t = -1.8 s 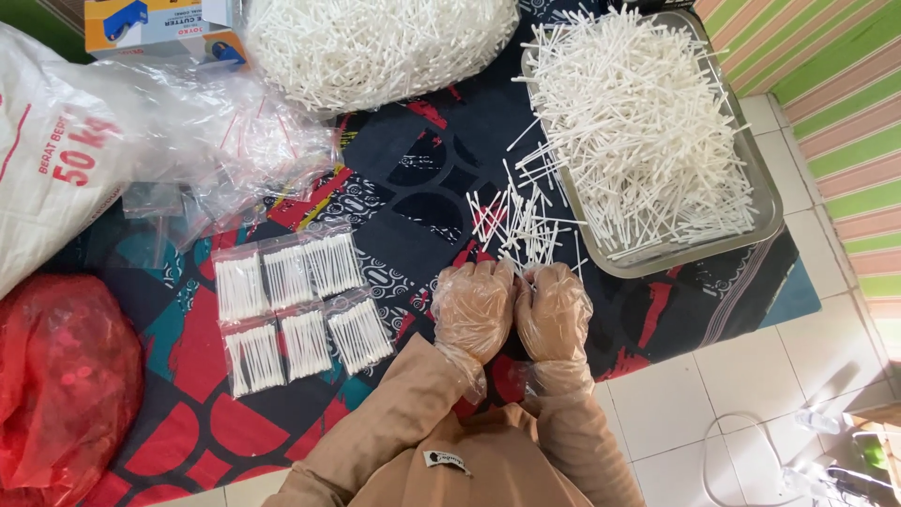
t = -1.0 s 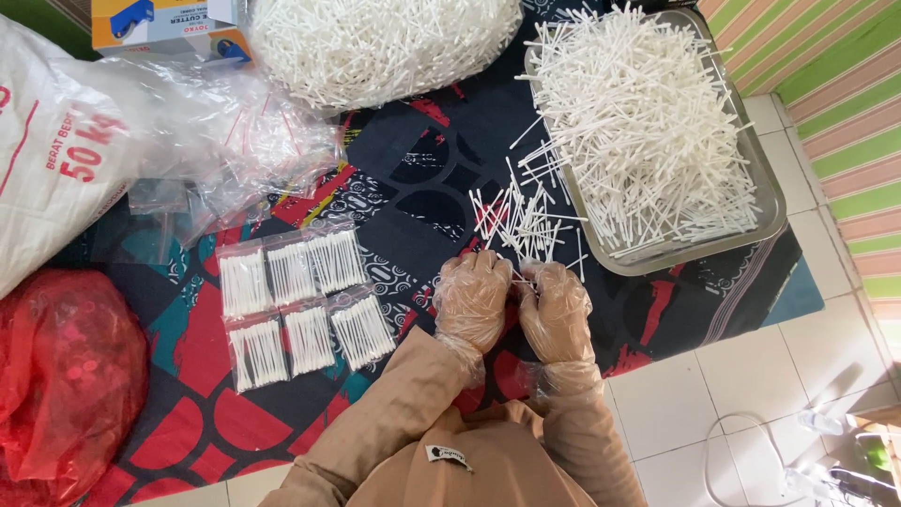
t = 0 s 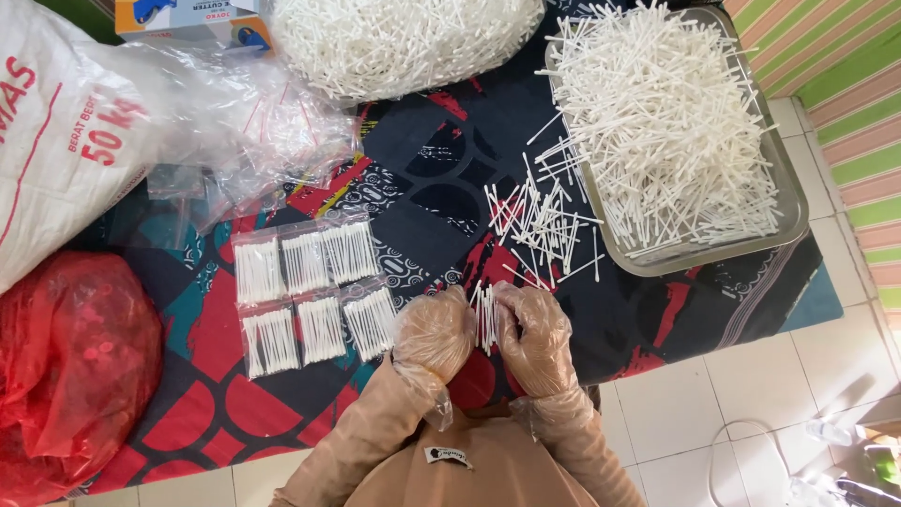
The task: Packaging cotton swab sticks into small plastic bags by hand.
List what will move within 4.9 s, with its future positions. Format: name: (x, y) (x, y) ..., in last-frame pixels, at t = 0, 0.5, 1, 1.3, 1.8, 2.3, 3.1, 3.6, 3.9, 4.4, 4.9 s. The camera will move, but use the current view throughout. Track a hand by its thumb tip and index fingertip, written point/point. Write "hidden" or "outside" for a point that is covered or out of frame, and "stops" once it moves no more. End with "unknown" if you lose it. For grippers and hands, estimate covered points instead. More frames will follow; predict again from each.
left hand: (471, 313)/(456, 316) (505, 265)/(507, 266) (502, 280)/(507, 279) (489, 285)/(490, 271) (469, 314)/(461, 319) (489, 345)/(471, 337) (503, 297)/(487, 297) (525, 270)/(522, 282) (528, 276)/(513, 290) (461, 296)/(446, 307) (517, 282)/(496, 290)
right hand: (498, 300)/(492, 296) (526, 279)/(527, 277) (528, 301)/(527, 295) (521, 284)/(520, 282) (495, 316)/(504, 299) (485, 359)/(497, 293) (529, 293)/(534, 270) (544, 293)/(547, 287) (537, 285)/(538, 293) (499, 299)/(499, 286) (516, 288)/(520, 283)

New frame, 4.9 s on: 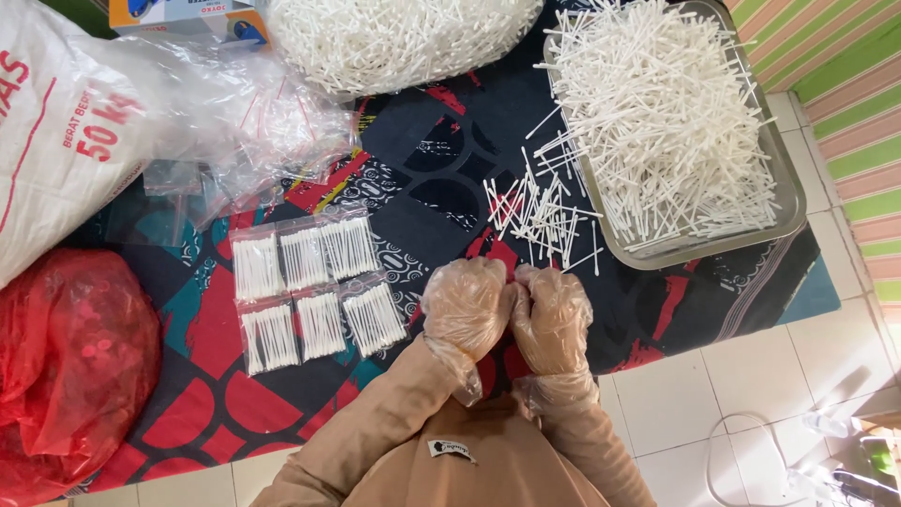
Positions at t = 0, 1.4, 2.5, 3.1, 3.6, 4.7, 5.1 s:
small bunch of white cotton swabs: hidden (484, 301) (480, 299) (487, 309) (492, 318) (483, 297) hidden
left hand: (514, 279)/(494, 287) (477, 300)/(475, 307) (468, 302)/(453, 308) (516, 266)/(504, 256) (477, 273)/(470, 280) (476, 297)/(466, 300) (521, 270)/(503, 261)
right hand: (514, 285)/(518, 280) (499, 298)/(494, 281) (495, 295)/(493, 293) (529, 270)/(527, 252) (517, 269)/(521, 251) (489, 301)/(490, 303) (525, 268)/(527, 255)

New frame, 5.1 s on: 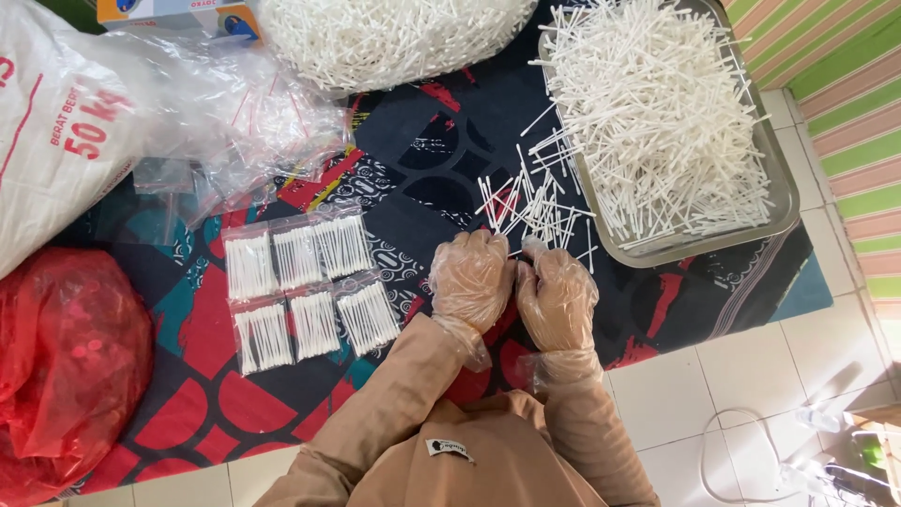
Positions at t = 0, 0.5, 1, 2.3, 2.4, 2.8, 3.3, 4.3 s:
left hand: (517, 266)/(499, 257) (493, 245)/(493, 260) (499, 280)/(494, 278) (491, 237)/(492, 243) (489, 235)/(491, 246) (476, 248)/(472, 254) (460, 297)/(459, 294) (260, 260)/(244, 254)
right hand: (522, 264)/(524, 251) (521, 261)/(524, 242) (498, 278)/(497, 263) (519, 254)/(508, 237) (518, 256)/(507, 240) (502, 256)/(498, 250) (498, 282)/(501, 268) (317, 264)/(324, 261)

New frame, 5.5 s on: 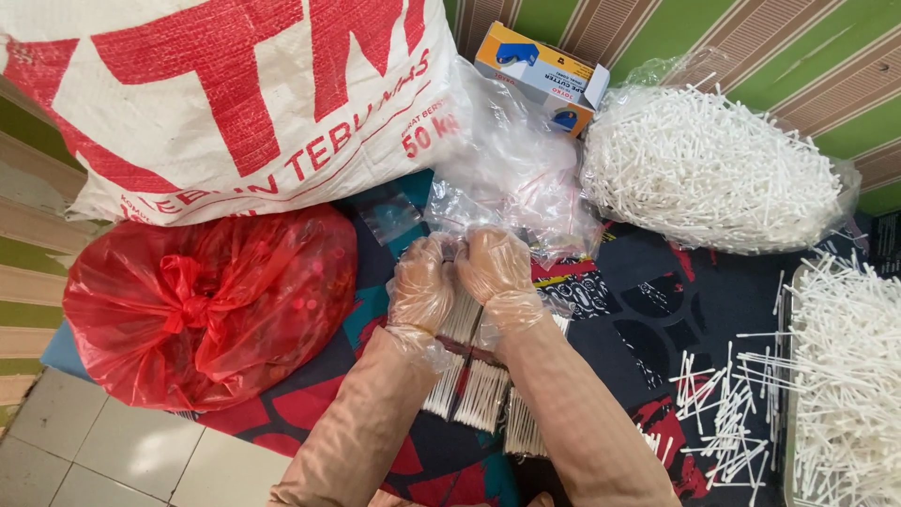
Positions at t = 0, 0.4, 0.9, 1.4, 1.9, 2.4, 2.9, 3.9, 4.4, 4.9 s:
small clear plastic bag: (453, 245) (487, 254) (596, 404) outside outside outside outside outside outside outside
left hand: (455, 266)/(445, 255) (473, 272)/(466, 248) (614, 475)/(595, 363) outside outside outside outside outside outside outside
right hand: (460, 243)/(474, 252) (514, 242)/(525, 257) (637, 399)/(627, 388) outside outside outside outside outside/(750, 490) outside (657, 469)/(660, 478)

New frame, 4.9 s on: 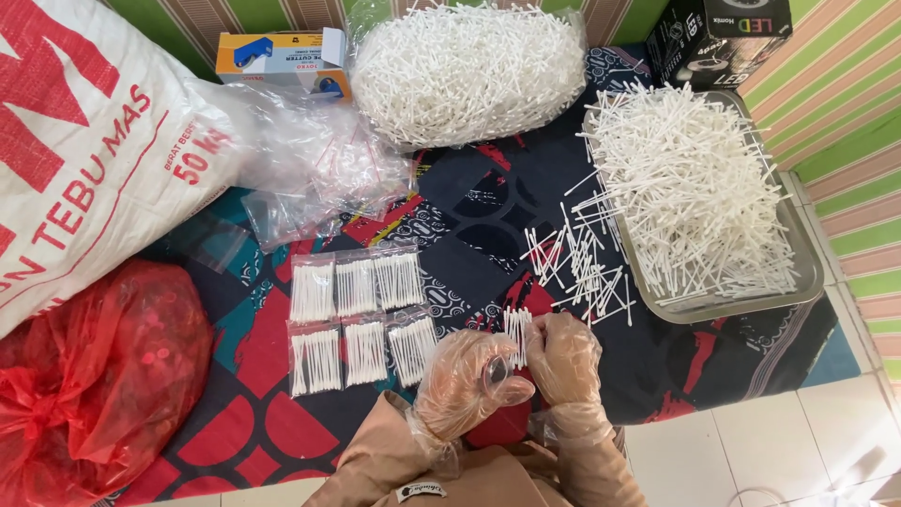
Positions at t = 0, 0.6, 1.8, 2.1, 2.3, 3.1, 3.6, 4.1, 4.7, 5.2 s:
single white cotton swab: hidden hidden hidden (561, 347) (542, 367) hidden hidden hidden hidden hidden
left hand: (535, 389)/(514, 348) (534, 393)/(516, 351) (531, 387)/(513, 345) (534, 384)/(519, 342) (544, 388)/(528, 342) (529, 378)/(511, 346) (526, 374)/(511, 347) (528, 372)/(511, 345) (527, 381)/(518, 349) (516, 366)/(502, 337)
right hand: (532, 329)/(539, 335) (563, 332)/(580, 292) (533, 328)/(538, 329) (569, 337)/(587, 312) (555, 369)/(570, 358) (535, 338)/(539, 322) (532, 326)/(538, 325) (547, 322)/(559, 295) (504, 376)/(507, 370) (526, 327)/(533, 322)

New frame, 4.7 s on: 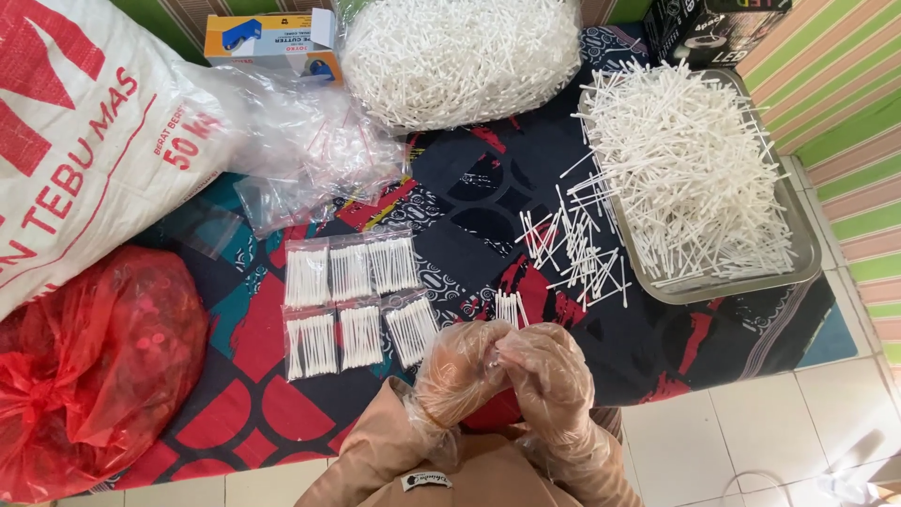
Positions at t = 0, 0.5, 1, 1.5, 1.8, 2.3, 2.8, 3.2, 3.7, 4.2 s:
single white cotton swab: hidden hidden hidden hidden hidden hidden (557, 289) (512, 351) hidden hidden
left hand: (522, 363)/(514, 332) (511, 349)/(498, 320) (515, 345)/(502, 323) (508, 356)/(517, 329) (514, 348)/(502, 321) (510, 348)/(503, 322) (520, 352)/(511, 330) (518, 356)/(516, 329) (515, 349)/(506, 327) (513, 348)/(502, 324)
right hand: (499, 358)/(502, 352) (523, 311)/(531, 306) (550, 308)/(556, 273) (497, 358)/(494, 351) (539, 318)/(539, 304) (531, 307)/(540, 315) (556, 310)/(563, 275) (550, 353)/(566, 341) (528, 319)/(531, 306) (514, 308)/(522, 307)

